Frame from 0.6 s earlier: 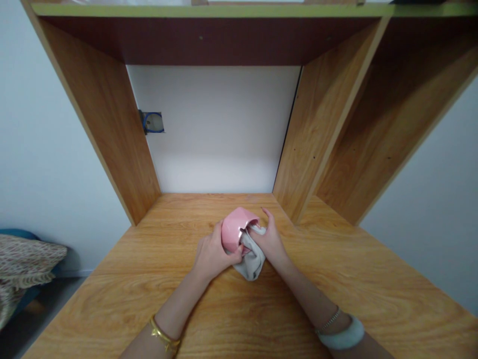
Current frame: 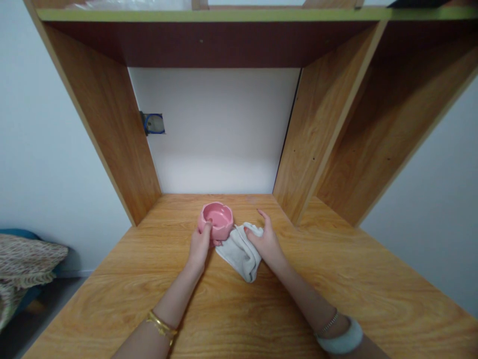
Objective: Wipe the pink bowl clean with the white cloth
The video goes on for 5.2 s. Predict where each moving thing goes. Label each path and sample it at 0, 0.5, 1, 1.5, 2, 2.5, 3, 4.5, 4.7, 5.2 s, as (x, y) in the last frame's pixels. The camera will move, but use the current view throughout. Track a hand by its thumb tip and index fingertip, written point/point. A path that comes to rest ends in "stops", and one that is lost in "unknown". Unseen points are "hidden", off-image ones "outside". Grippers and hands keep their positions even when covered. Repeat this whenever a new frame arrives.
pink bowl: (217, 221) (221, 216) (238, 224) (273, 216) (275, 218) stops
white cloth: (241, 250) (242, 254) (242, 254) (242, 254) (242, 254) (241, 253) (239, 253) (235, 236) (235, 236) (242, 238)
left hand: (212, 221)/(215, 227) (210, 219)/(215, 234) (239, 235)/(231, 224) (234, 236)/(237, 232) (216, 236)/(221, 232) (223, 240)/(219, 240) (222, 240)/(218, 242) (225, 240)/(229, 237) (237, 254)/(246, 247) (240, 266)/(259, 251)
right hand: (246, 228)/(257, 211) (252, 222)/(246, 215) (252, 229)/(250, 216) (285, 216)/(287, 205) (289, 216)/(289, 209) (285, 213)/(295, 206) (250, 228)/(249, 226) (263, 225)/(266, 224) (263, 226)/(266, 224) (267, 224)/(271, 221)

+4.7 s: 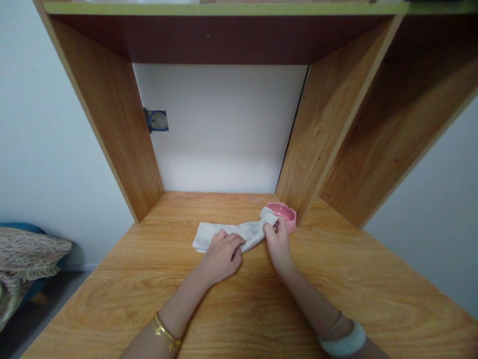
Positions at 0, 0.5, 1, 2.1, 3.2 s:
white cloth: (239, 235) (246, 237) (240, 242) (233, 243) hidden
left hand: (239, 253)/(248, 247) (242, 265)/(261, 250) (210, 227)/(214, 227) (210, 234)/(208, 239) (214, 235)/(215, 237)
right hand: (266, 226)/(268, 224) (270, 224)/(274, 221) (258, 225)/(262, 221) (253, 231)/(252, 226) unknown

